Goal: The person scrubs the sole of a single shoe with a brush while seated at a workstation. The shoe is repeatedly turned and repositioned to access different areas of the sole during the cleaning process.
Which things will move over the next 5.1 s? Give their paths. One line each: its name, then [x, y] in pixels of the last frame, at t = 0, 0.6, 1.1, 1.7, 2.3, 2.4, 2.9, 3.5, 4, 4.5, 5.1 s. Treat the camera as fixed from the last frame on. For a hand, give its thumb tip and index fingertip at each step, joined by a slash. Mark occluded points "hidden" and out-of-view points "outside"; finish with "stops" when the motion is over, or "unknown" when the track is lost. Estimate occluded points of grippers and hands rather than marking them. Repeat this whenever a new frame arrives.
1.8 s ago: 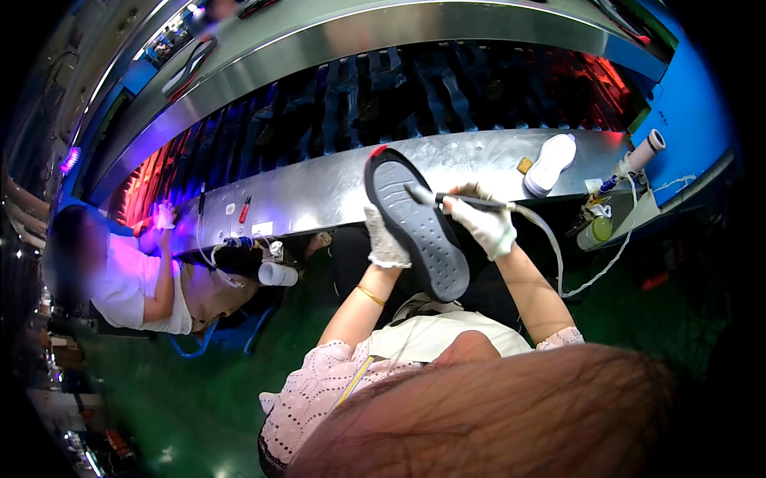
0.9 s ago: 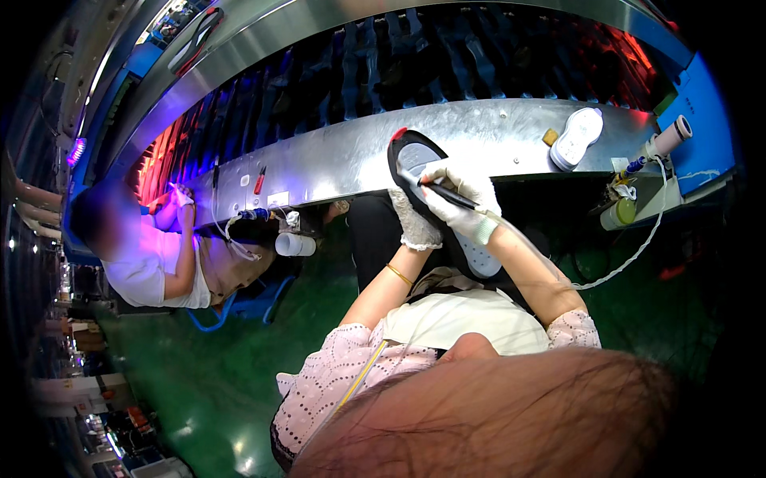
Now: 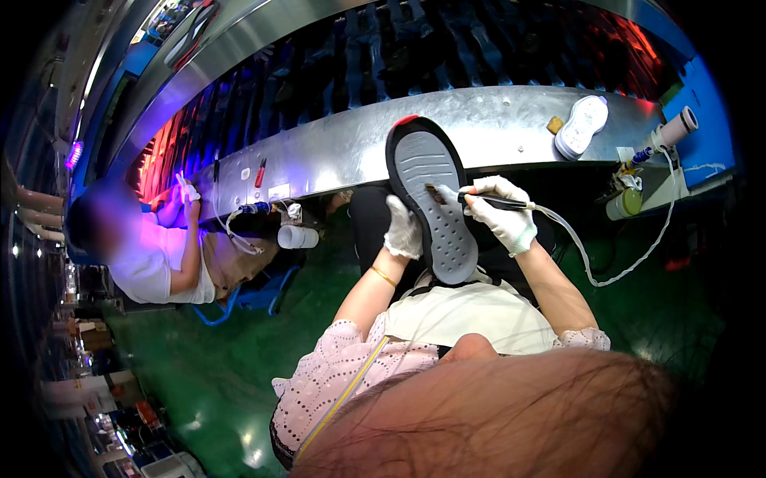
grey and black shoe sole with red toe tip: [432, 198] [407, 156] [385, 139] [393, 147] [391, 142] [388, 143] [382, 131] [394, 118] [435, 118] [434, 139] [435, 147]
black-handled brush with attached hose: [472, 198] [449, 203] [449, 203] [460, 174] [443, 202] [456, 190] [462, 193] [470, 202] [469, 187] [470, 185] [484, 163]
left hand: [383, 196]/[428, 175] [372, 177]/[422, 148] [351, 170]/[405, 117] [363, 167]/[417, 130] [353, 163]/[412, 122] [349, 163]/[406, 119] [348, 159]/[403, 106] [352, 138]/[426, 102] [411, 105]/[436, 112] [431, 109]/[446, 117] [430, 124]/[441, 130]
right hand: [467, 201]/[468, 194] [444, 208]/[444, 200] [447, 210]/[448, 202] [454, 173]/[455, 168] [437, 210]/[439, 202] [447, 193]/[450, 188] [453, 190]/[459, 186] [464, 205]/[467, 197] [466, 199]/[469, 194] [467, 201]/[467, 195] [483, 178]/[479, 172]

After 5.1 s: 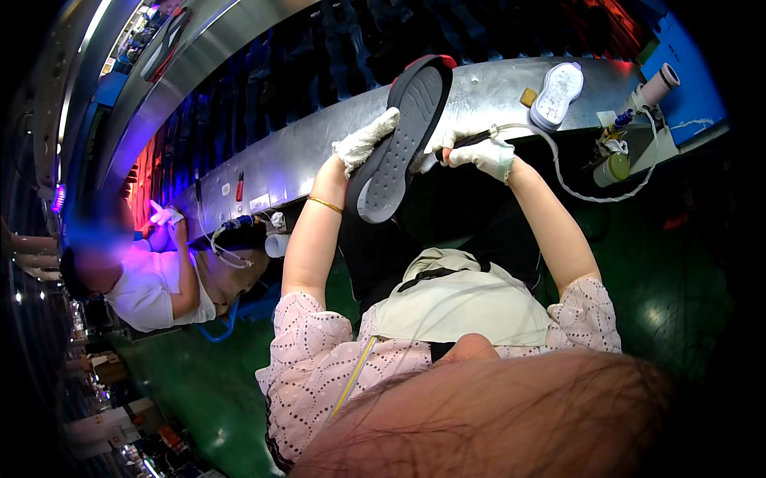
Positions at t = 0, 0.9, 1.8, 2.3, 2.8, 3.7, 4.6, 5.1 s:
grey and black shoe sole with red toe tip: [402, 139] [387, 114] [346, 121] [358, 124] [362, 123] [415, 141] [426, 158] [419, 156]
black-handled brush with attached hose: [452, 148] [434, 165] [428, 178] [412, 178] [430, 170] [446, 157] [453, 116] [436, 148]
left hand: [393, 116]/[407, 120] [361, 104]/[391, 105] [309, 143]/[372, 98] [323, 146]/[382, 104] [324, 134]/[386, 103] [405, 118]/[423, 122] [383, 159]/[416, 143] [383, 146]/[413, 130]
right hand: [454, 163]/[448, 158] [429, 178]/[429, 177] [415, 180]/[413, 176] [405, 178]/[404, 173] [428, 174]/[427, 167] [449, 174]/[444, 168] [443, 115]/[448, 107] [430, 153]/[429, 144]

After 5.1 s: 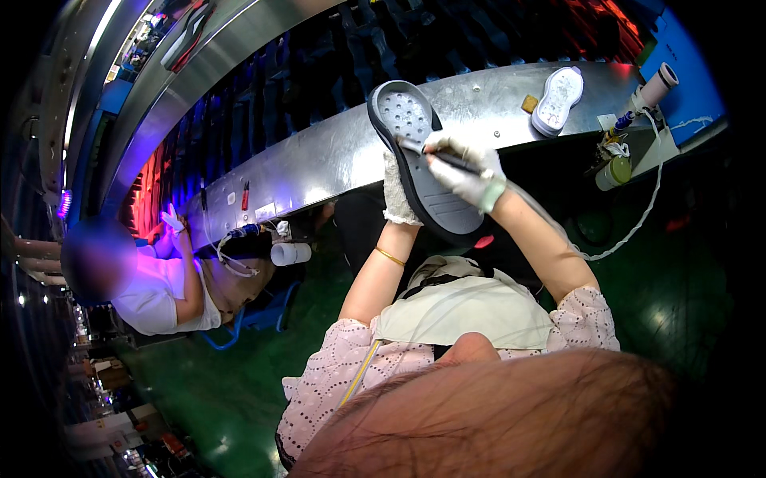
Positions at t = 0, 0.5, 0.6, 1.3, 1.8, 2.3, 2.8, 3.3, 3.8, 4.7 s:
grey and black shoe sole with red toe tip: [423, 164] [402, 154] [402, 155] [414, 144] [407, 125] [387, 116] [386, 115] [395, 107] [403, 107] [436, 164]
black-handled brush with attached hose: [439, 155] [432, 201] [442, 181] [456, 172] [433, 187] [429, 203] [436, 187] [431, 201] [426, 202] [449, 181]
left hand: [387, 154]/[417, 138] [364, 152]/[396, 131] [361, 151]/[388, 132] [363, 169]/[407, 142] [357, 166]/[396, 136] [344, 164]/[381, 130] [340, 159]/[373, 130] [339, 148]/[373, 123] [345, 141]/[380, 120] [396, 139]/[419, 146]
right hand: [434, 161]/[432, 152] [428, 204]/[421, 193] [436, 186]/[432, 172] [445, 176]/[446, 169] [423, 189]/[426, 182] [421, 205]/[422, 198] [427, 189]/[429, 185] [425, 204]/[426, 199] [418, 206]/[418, 201] [443, 195]/[435, 189]

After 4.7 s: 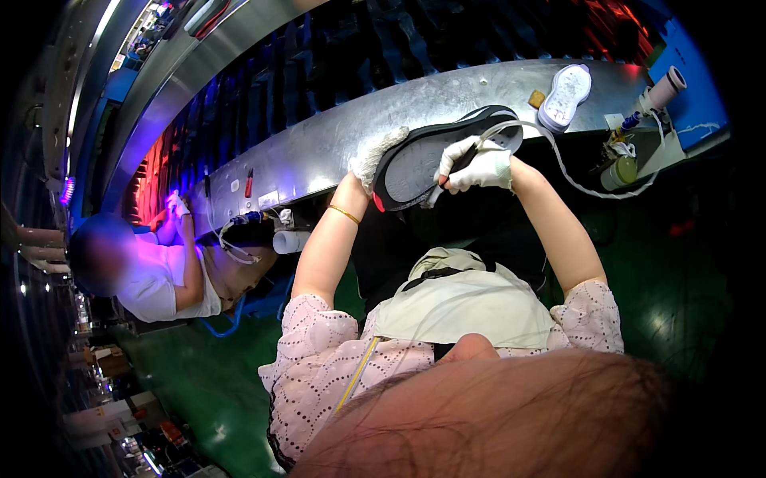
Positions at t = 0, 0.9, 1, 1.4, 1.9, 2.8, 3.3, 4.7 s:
grey and black shoe sole with red toe tip: [440, 155] [414, 121] [415, 124] [419, 127] [416, 129] [393, 141] [386, 158] outside
black-handled brush with attached hose: [452, 172] [444, 182] [443, 181] [434, 161] [445, 153] [449, 151] [485, 118] [520, 124]
left hand: [401, 129]/[423, 137] [366, 137]/[404, 119] [367, 140]/[403, 123] [370, 147]/[411, 128] [370, 154]/[405, 132] [354, 154]/[393, 128] [339, 166]/[388, 141] [246, 6]/[208, 3]
right hand: [446, 186]/[439, 180] [431, 173]/[435, 174] [431, 171]/[435, 174] [426, 155]/[427, 154] [439, 160]/[438, 148] [441, 153]/[438, 150] [497, 120]/[494, 110] [525, 133]/[526, 120]

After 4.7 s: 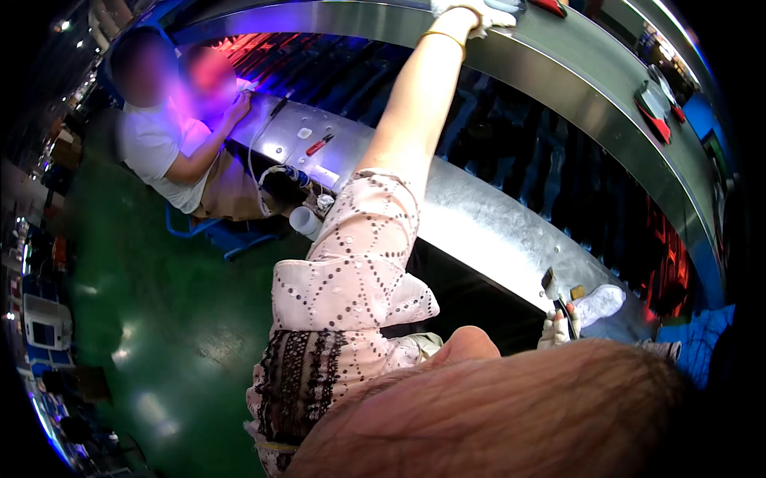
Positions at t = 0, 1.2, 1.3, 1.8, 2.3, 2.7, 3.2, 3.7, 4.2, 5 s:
grey and black shoe sole with red toe tip: hidden [447, 224] [448, 232] [436, 271] [460, 276] [456, 278] [460, 287] [453, 262] [445, 283] [464, 292]
black-handled brush with attached hose: [559, 304] [534, 314] [532, 318] [537, 313] [519, 296] [508, 289] [513, 255] [494, 274] [474, 306] [495, 260]
left hand: [488, 28]/outside [443, 231]/[440, 232] [443, 235]/[445, 235] [392, 239]/[471, 235] [441, 239]/[467, 242] [426, 229]/[467, 236] [436, 233]/[475, 237] [426, 229]/[464, 228] [415, 229]/[453, 229] [433, 252]/[472, 239]
right hand: [558, 313]/[565, 304] [535, 320]/[537, 308] [535, 321]/[537, 310] [541, 320]/[546, 311] [521, 296]/[525, 287] [511, 289]/[516, 280] [506, 254]/[516, 247] [478, 270]/[485, 267] [470, 310]/[475, 304] [481, 262]/[490, 255]

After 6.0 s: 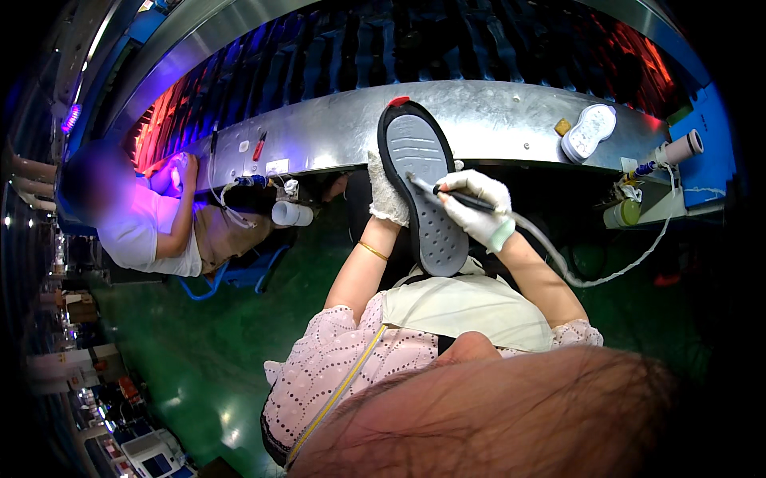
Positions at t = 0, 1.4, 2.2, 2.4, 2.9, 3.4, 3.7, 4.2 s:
grey and black shoe sole with red toe tip: [425, 186] [379, 129] [377, 123] [375, 121] [376, 111] [396, 95] [424, 101] [426, 116]
black-handled brush with attached hose: [448, 194] [445, 199] [450, 190] [452, 188] [464, 180] [460, 182] [470, 177] [465, 168]
left hand: [366, 150]/[406, 135] [341, 156]/[401, 105] [340, 145]/[401, 98] [338, 143]/[400, 94] [342, 136]/[415, 91] [354, 115]/[431, 88] [391, 103]/[436, 99] [422, 91]/[437, 98]
right hand: [443, 199]/[444, 189] [438, 199]/[442, 192] [442, 188]/[447, 183] [446, 185]/[449, 183] [457, 177]/[460, 175] [452, 193]/[458, 179] [461, 192]/[463, 182] [460, 181]/[461, 175]

